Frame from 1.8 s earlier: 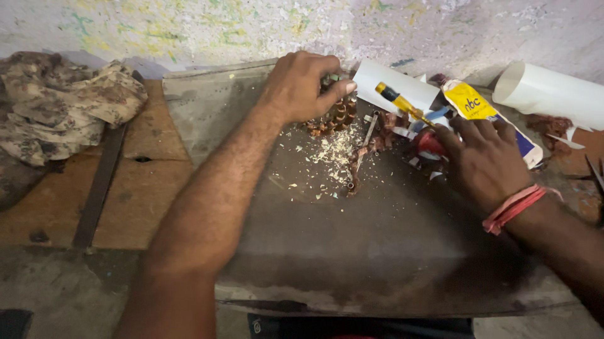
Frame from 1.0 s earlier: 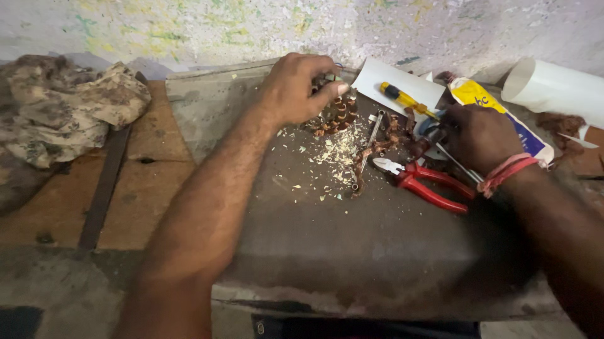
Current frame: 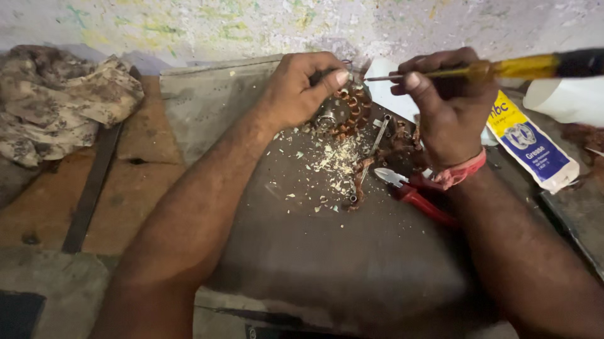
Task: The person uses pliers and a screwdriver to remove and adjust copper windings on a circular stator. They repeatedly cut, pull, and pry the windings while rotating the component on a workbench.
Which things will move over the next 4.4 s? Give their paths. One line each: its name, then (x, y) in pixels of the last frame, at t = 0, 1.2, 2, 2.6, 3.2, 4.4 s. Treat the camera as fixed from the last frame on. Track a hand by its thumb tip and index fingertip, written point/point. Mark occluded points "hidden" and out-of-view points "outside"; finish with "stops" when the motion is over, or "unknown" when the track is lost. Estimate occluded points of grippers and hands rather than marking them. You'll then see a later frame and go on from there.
yellow-handled screwdriver: (481, 72) (429, 121) (447, 117) (403, 136) (473, 118) (426, 140)
left hand: (344, 78)/(345, 79) (354, 84)/(354, 78) (350, 79)/(350, 76) (348, 81)/(351, 77) (342, 77)/(343, 71) (346, 93)/(352, 81)
right hand: (406, 70)/(424, 71) (379, 98)/(388, 99) (394, 98)/(399, 103) (376, 111)/(374, 110) (408, 105)/(415, 107) (379, 110)/(385, 113)

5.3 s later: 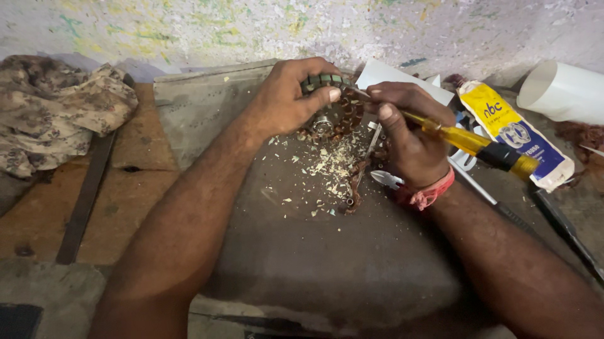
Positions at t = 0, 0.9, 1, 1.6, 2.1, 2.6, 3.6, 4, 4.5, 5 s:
yellow-handled screwdriver: (434, 128) (394, 141) (397, 145) (393, 147) (406, 124) (431, 99) (420, 104) (415, 118) (405, 118) (405, 118)
left hand: (337, 96)/(338, 83) (330, 92)/(335, 81) (326, 91)/(330, 85) (323, 74)/(327, 75) (324, 73)/(323, 81) (334, 80)/(332, 83) (336, 101)/(351, 89) (338, 108)/(351, 94) (342, 106)/(350, 92) (343, 105)/(351, 91)
right hand: (381, 104)/(374, 99) (351, 120)/(355, 111) (357, 119)/(358, 114) (358, 114)/(371, 124) (357, 102)/(369, 101) (371, 92)/(382, 93) (430, 118)/(441, 109) (431, 126)/(441, 116) (375, 157)/(358, 125) (409, 209)/(421, 180)

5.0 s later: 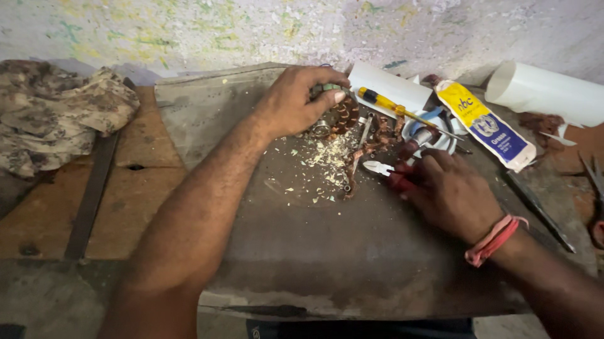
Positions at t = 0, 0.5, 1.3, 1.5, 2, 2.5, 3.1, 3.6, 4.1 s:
circular stator with copper windings: (329, 110) (332, 111) (339, 114) (339, 111) (337, 113) (340, 112) (337, 116) (343, 120) (335, 119)
red-handled pliers: (410, 179) (424, 157) (411, 129) (412, 133) (399, 131) (399, 126) (406, 135) (415, 130) (396, 143)
left hand: (339, 101)/(347, 87) (343, 108)/(347, 89) (350, 122)/(353, 100) (349, 112)/(353, 91) (347, 109)/(349, 94) (348, 110)/(353, 98) (351, 115)/(358, 100) (353, 124)/(358, 110) (347, 120)/(356, 106)
right hand: (403, 196)/(413, 169) (420, 174)/(428, 166) (411, 155)/(416, 135) (420, 153)/(416, 124) (404, 154)/(413, 136) (405, 152)/(396, 139) (411, 159)/(404, 138) (410, 154)/(414, 154) (400, 163)/(384, 146)

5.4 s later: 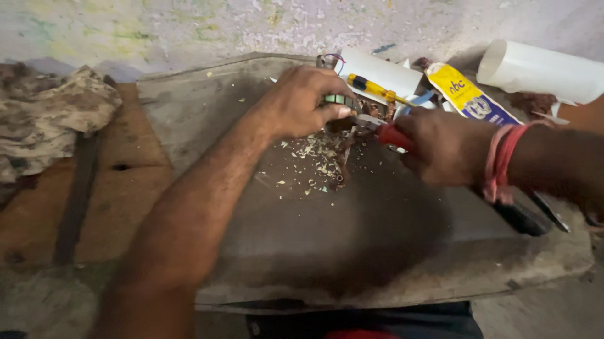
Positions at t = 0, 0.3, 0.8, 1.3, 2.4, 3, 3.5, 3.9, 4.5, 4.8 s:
circular stator with copper windings: (334, 112) (331, 107) (336, 113) (333, 106) (334, 110) (323, 103) (326, 103) (323, 103) (319, 96) (322, 95)
red-handled pliers: (398, 135) (400, 123) (407, 127) (397, 126) (403, 131) (411, 110) (415, 106) (416, 163) (440, 149) (440, 149)
left hand: (345, 117)/(348, 101) (346, 106)/(347, 95) (348, 115)/(350, 104) (354, 102)/(353, 90) (354, 107)/(347, 99) (339, 85)/(338, 77) (339, 83)/(337, 75) (339, 83)/(338, 77) (338, 79)/(337, 73) (339, 78)/(336, 69)
right hand: (401, 162)/(396, 140) (416, 134)/(402, 100) (398, 151)/(413, 152) (396, 145)/(402, 134) (387, 151)/(401, 147) (414, 121)/(415, 93) (412, 119)/(409, 92) (403, 175)/(408, 147) (334, 106)/(351, 101) (345, 108)/(354, 104)

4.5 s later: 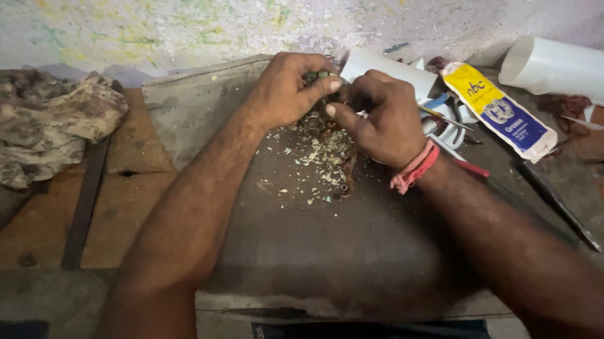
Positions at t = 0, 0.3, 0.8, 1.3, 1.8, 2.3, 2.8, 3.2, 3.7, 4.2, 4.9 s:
circular stator with copper windings: (319, 102) (323, 101) (322, 99) (321, 99) (329, 103) (321, 102) (326, 102) (329, 101) stops
yellow-handled screwdriver: (422, 107) (422, 107) (422, 107) (407, 99) (436, 34) (407, 127) (381, 127) (381, 120) (405, 129) (429, 105) (390, 137)
left hand: (338, 84)/(337, 78) (339, 84)/(336, 74) (335, 74)/(332, 72) (324, 69)/(319, 73) (330, 94)/(339, 72) (333, 91)/(332, 78) (336, 91)/(337, 79) (337, 95)/(340, 75) (332, 93)/(335, 78) (334, 92)/(330, 85) (337, 95)/(333, 86)
right hand: (333, 112)/(350, 107) (344, 114)/(353, 110) (345, 140)/(351, 140) (426, 108)/(429, 95) (430, 75)/(429, 60) (376, 110)/(388, 115) (367, 114)/(376, 108) (357, 99)/(370, 100) (371, 107)/(384, 109) (383, 95)/(393, 99) (369, 100)/(379, 110)

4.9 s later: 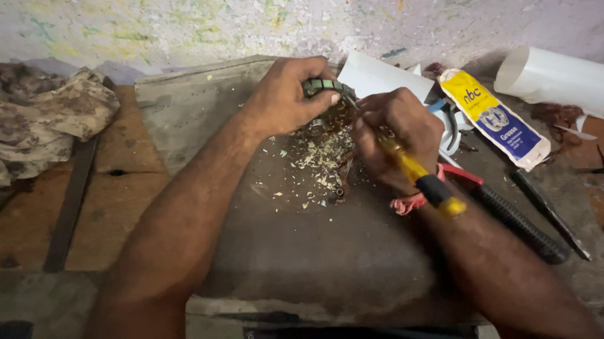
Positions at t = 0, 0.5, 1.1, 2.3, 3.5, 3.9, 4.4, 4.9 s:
circular stator with copper windings: (328, 106) (329, 105) (323, 101) (328, 110) (313, 102) (311, 102) (322, 109) (325, 109)
yellow-handled screwdriver: (391, 147) (435, 111) (424, 117) (411, 139) (435, 125) (385, 147) (387, 144) (394, 144)
left hand: (334, 97)/(331, 88) (333, 96)/(330, 89) (324, 89)/(320, 83) (333, 102)/(339, 89) (307, 86)/(314, 76) (312, 87)/(315, 76) (328, 99)/(325, 90) (330, 99)/(334, 92)
right hand: (367, 104)/(377, 114) (391, 99)/(401, 103) (393, 94)/(385, 101) (375, 114)/(384, 115) (387, 105)/(397, 104) (353, 117)/(360, 118) (359, 116)/(361, 115) (366, 111)/(371, 115)

